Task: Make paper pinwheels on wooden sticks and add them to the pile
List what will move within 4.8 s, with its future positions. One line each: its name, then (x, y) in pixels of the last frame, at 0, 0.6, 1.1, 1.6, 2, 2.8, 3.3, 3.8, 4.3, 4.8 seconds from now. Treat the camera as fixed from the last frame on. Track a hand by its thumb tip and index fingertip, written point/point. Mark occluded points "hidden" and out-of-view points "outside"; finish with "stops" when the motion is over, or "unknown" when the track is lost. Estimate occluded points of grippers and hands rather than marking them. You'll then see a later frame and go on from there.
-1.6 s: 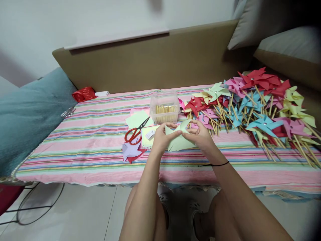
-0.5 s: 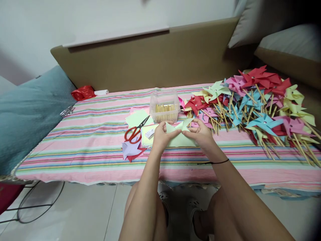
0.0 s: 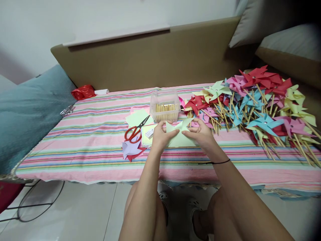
left hand: (181, 130)/(172, 124) (181, 131)/(172, 124) (181, 132)/(172, 124) (181, 132)/(172, 123) (176, 123)/(169, 121) (178, 132)/(177, 136) (181, 132)/(176, 133) (182, 130)/(170, 127) (179, 129)/(167, 126) (179, 135)/(169, 119)

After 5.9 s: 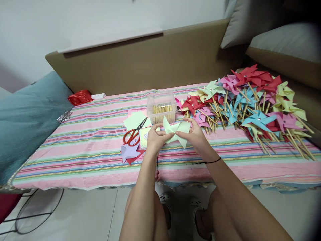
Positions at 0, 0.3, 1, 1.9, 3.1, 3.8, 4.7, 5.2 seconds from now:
right hand: (175, 133)/(183, 120) (176, 133)/(184, 121) (181, 125)/(184, 123) (175, 130)/(177, 129) (175, 132)/(181, 123) (177, 134)/(182, 124) (178, 128)/(189, 120) (178, 130)/(187, 119)

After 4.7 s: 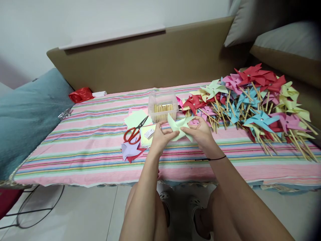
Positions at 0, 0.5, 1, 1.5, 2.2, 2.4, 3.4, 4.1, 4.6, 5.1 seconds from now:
light green paper pinwheel: (180, 129) (178, 129) (178, 130) (179, 130) (178, 130) (177, 130) (172, 130) (160, 127) stops
left hand: (181, 131)/(168, 122) (179, 131)/(165, 124) (180, 132)/(166, 124) (181, 132)/(166, 124) (178, 131)/(163, 122) (177, 131)/(163, 122) (173, 130)/(157, 122) (160, 126)/(146, 124) stops
right hand: (180, 127)/(190, 119) (179, 129)/(188, 118) (178, 130)/(184, 117) (179, 130)/(185, 118) (179, 130)/(185, 118) (178, 130)/(186, 118) (178, 126)/(183, 119) (185, 133)/(183, 135) (186, 127)/(186, 130) (188, 132)/(191, 132)

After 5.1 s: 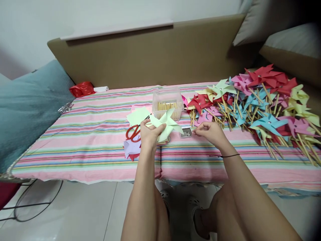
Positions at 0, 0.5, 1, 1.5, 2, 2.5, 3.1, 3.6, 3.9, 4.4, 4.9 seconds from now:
light green paper pinwheel: (166, 125) (173, 126) (175, 127) (175, 127) (177, 127) (176, 126) (177, 126) (178, 125) (179, 126) (180, 128) (181, 129)
small metal thumbtack: (193, 131) (199, 121) (180, 127) (180, 127) (185, 124) (181, 128) (182, 127) (182, 127) hidden hidden hidden
left hand: (167, 124)/(151, 119) (174, 125)/(157, 119) (180, 126)/(164, 119) (180, 126)/(162, 119) (178, 126)/(161, 119) (180, 126)/(162, 118) (181, 127)/(164, 118) (182, 128)/(166, 118) (182, 128)/(166, 118) (184, 128)/(167, 117) (184, 129)/(168, 118)
right hand: (193, 131)/(196, 132) (200, 120)/(200, 121) (185, 126)/(185, 128) (184, 126)/(183, 128) (187, 124)/(186, 124) (182, 127)/(182, 128) (183, 126)/(183, 126) (183, 127)/(189, 125) (184, 126)/(195, 119) stops

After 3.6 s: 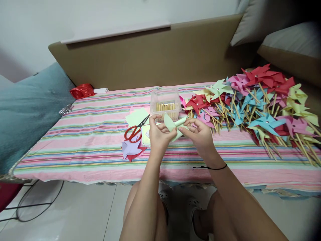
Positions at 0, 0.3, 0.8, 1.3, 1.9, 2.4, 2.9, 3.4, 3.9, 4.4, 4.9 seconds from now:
light green paper pinwheel: (174, 127) (175, 127) (176, 129) (176, 130) (180, 129) (152, 120) (132, 120) (127, 123) (124, 122) (143, 210) hidden
wooden stick: hidden hidden hidden hidden hidden hidden hidden hidden (160, 93) (182, 204) hidden
left hand: (178, 129)/(162, 120) (178, 129)/(162, 119) (180, 129)/(163, 119) (180, 130)/(164, 119) (185, 130)/(167, 119) (155, 121)/(144, 119) (135, 122)/(129, 120) (126, 121)/(122, 118) (123, 123)/(118, 117) (126, 205)/(120, 144) unknown
right hand: (179, 128)/(185, 126) (179, 127)/(191, 120) (180, 129)/(193, 119) (180, 128)/(193, 119) (182, 127)/(193, 116) (187, 121)/(193, 115) (169, 101)/(168, 103) (158, 111)/(161, 110) (159, 91)/(157, 95) (188, 229)/(177, 207) unknown

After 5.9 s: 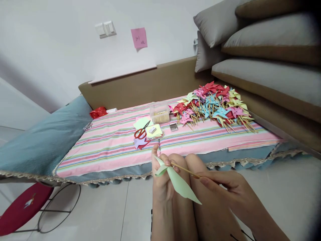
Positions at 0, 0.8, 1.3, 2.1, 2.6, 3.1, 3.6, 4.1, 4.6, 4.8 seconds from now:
light green paper pinwheel: (173, 175) (169, 170) (168, 164) (169, 166) (171, 165) (172, 170) (163, 152) (173, 147) (171, 145) (173, 144)
wooden stick: (191, 173) (184, 168) (180, 161) (180, 164) (182, 164) (183, 166) (181, 162) (182, 162) (180, 161) (181, 159)
left hand: (171, 167)/(158, 147) (165, 164)/(156, 151) (166, 159)/(157, 147) (159, 155)/(157, 148) (164, 159)/(159, 148) (162, 161)/(158, 152) (165, 150)/(154, 147) (164, 146)/(159, 146) (175, 149)/(168, 147) (172, 148)/(165, 146)
right hand: (199, 179)/(187, 176) (194, 174)/(180, 162) (191, 165)/(182, 161) (190, 165)/(180, 162) (192, 166)/(181, 162) (191, 167)/(181, 163) (188, 166)/(183, 164) (184, 166)/(184, 172) stops

